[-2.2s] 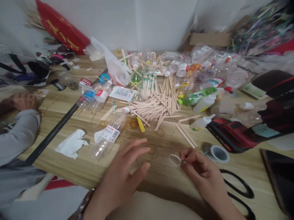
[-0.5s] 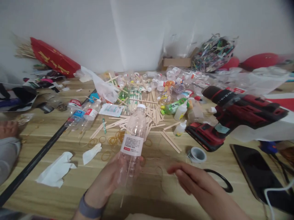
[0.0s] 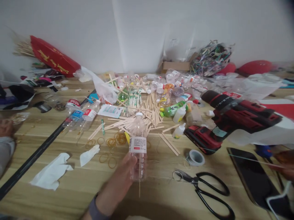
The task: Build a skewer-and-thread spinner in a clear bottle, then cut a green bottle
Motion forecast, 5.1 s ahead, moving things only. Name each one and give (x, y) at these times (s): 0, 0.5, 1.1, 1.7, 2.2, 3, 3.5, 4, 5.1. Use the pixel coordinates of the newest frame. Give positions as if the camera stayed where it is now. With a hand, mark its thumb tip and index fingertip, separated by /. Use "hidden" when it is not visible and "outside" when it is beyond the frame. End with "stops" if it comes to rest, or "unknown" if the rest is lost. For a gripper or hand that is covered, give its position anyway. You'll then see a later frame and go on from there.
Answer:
clear plastic bottle with skewer: (139, 147) (144, 147) (145, 144) (148, 145) (148, 146) stops
yellow rubber band: hidden hidden hidden hidden hidden (119, 137) (142, 186) outside (150, 200)
left hand: (137, 155)/(143, 154) (147, 156)/(148, 152) (149, 154)/(150, 146) (152, 154)/(150, 148) (146, 153)/(141, 142) (119, 137)/(120, 140) (143, 178)/(139, 181) outside (149, 204)/(149, 211)

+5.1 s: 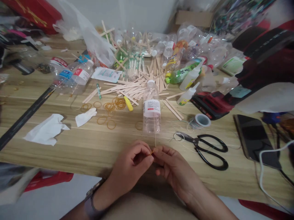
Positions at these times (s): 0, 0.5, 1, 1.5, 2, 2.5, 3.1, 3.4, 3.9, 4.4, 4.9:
yellow rubber band: (152, 153) (152, 145) (155, 148) (154, 142) (154, 148) (156, 151) (156, 148) (155, 146) (160, 149) (155, 147) (151, 144)
left hand: (151, 156)/(150, 161) (144, 147)/(146, 144) (149, 143)/(154, 148) (148, 143)/(153, 142) (150, 146)/(149, 153) (156, 151)/(151, 161) (163, 149)/(156, 155) (164, 147)/(152, 153) (163, 143)/(153, 150) (158, 143)/(151, 152) (153, 140)/(147, 154)
right hand: (152, 149)/(154, 155) (157, 150)/(158, 155) (157, 151)/(157, 157) (156, 149)/(151, 147) (159, 150)/(157, 154) (160, 150)/(155, 147) (158, 149)/(153, 155) (156, 147)/(156, 155) (179, 152)/(177, 157) (151, 158)/(154, 167) (145, 146)/(142, 153)

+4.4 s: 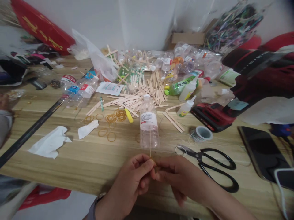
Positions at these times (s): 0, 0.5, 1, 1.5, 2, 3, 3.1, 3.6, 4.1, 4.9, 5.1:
clear plastic bottle with skewer: (148, 122) (148, 121) (155, 121) (152, 122) (150, 122) (155, 123) (155, 123) (155, 124) (167, 131) (166, 128) (168, 127)
yellow rubber band: (153, 163) (150, 159) (153, 162) (151, 158) (150, 163) (154, 162) (155, 162) (159, 168) (157, 170) (158, 163) (158, 163)
left hand: (156, 159)/(150, 168) (151, 155)/(147, 170) (150, 178)/(152, 177) (137, 159)/(144, 159) (148, 166)/(145, 175) (161, 165)/(152, 169) (162, 165)/(152, 169) (163, 165)/(155, 172) (160, 168)/(154, 176) (157, 164)/(155, 177) (156, 174)/(154, 191)
right hand: (149, 175)/(153, 185) (142, 162)/(140, 169) (149, 153)/(151, 166) (151, 159)/(154, 166) (147, 168)/(148, 169) (154, 166)/(155, 172) (156, 168)/(158, 174) (173, 165)/(175, 177) (171, 179)/(172, 197) (153, 167)/(150, 168) (151, 162)/(152, 170)

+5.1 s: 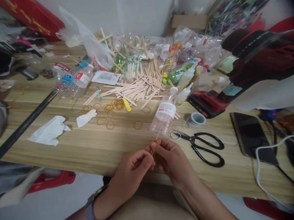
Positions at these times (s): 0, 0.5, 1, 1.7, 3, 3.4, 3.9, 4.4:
clear plastic bottle with skewer: (165, 112) (164, 109) (161, 107) (142, 113) (159, 115) (152, 116) (151, 109) (160, 112)
yellow rubber band: (155, 144) (152, 148) (151, 150) (150, 149) (151, 153) (150, 158) (147, 152) (150, 148)
left hand: (153, 154)/(152, 168) (136, 152)/(146, 154) (144, 150)/(144, 159) (156, 152)/(153, 157) (153, 152)/(147, 159) (155, 158)/(148, 163) (151, 151)/(146, 159) (148, 149)/(141, 160)
right hand: (149, 143)/(149, 151) (148, 148)/(153, 156) (147, 154)/(150, 160) (151, 154)/(149, 155) (159, 150)/(164, 166) (146, 170)/(163, 185) (140, 160)/(140, 167) (144, 145)/(150, 158)

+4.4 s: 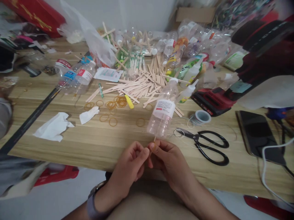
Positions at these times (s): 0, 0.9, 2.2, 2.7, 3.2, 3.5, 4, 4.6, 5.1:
clear plastic bottle with skewer: (164, 109) (158, 109) (146, 111) (141, 110) (139, 108) (145, 110) (149, 113) (147, 112) (151, 111)
yellow rubber band: (153, 145) (151, 148) (155, 144) (157, 144) (156, 145) (156, 153) (157, 155) (155, 152) (154, 150)
left hand: (152, 146)/(144, 157) (146, 148)/(143, 158) (163, 149)/(157, 155) (168, 144)/(160, 152) (164, 145)/(159, 153) (162, 153)/(156, 159) (162, 156)/(155, 160) (159, 151)/(156, 160) (150, 156)/(154, 162)
right hand: (148, 142)/(153, 155) (147, 149)/(152, 158) (159, 151)/(156, 158) (168, 150)/(163, 157) (172, 151)/(169, 158) (163, 147)/(169, 171) (153, 166)/(160, 174) (151, 159)/(155, 171) (153, 154)/(156, 164)

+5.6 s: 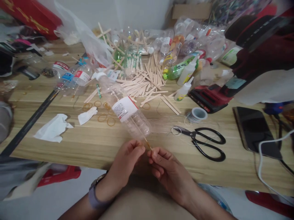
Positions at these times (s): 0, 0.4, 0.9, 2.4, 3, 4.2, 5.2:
clear plastic bottle with skewer: (125, 108) (147, 105) (146, 110) (136, 106) (139, 109) (130, 101) (110, 90)
yellow rubber band: (149, 146) (152, 145) (148, 151) (149, 147) (145, 146) (146, 138) (124, 132)
gray thread spool: (198, 115) (198, 115) (198, 115) (198, 115) (198, 115) (198, 115) (217, 109)
left hand: (146, 148)/(141, 155) (143, 146)/(142, 149) (144, 150)/(140, 160) (151, 149)/(150, 155) (150, 148)/(152, 152) (120, 95)/(138, 94) (97, 79)/(119, 80)
right hand: (151, 153)/(151, 157) (152, 153)/(152, 156) (149, 159)/(149, 166) (151, 149)/(156, 159) (148, 144)/(141, 146) (147, 138)/(142, 146) (214, 112)/(213, 116)

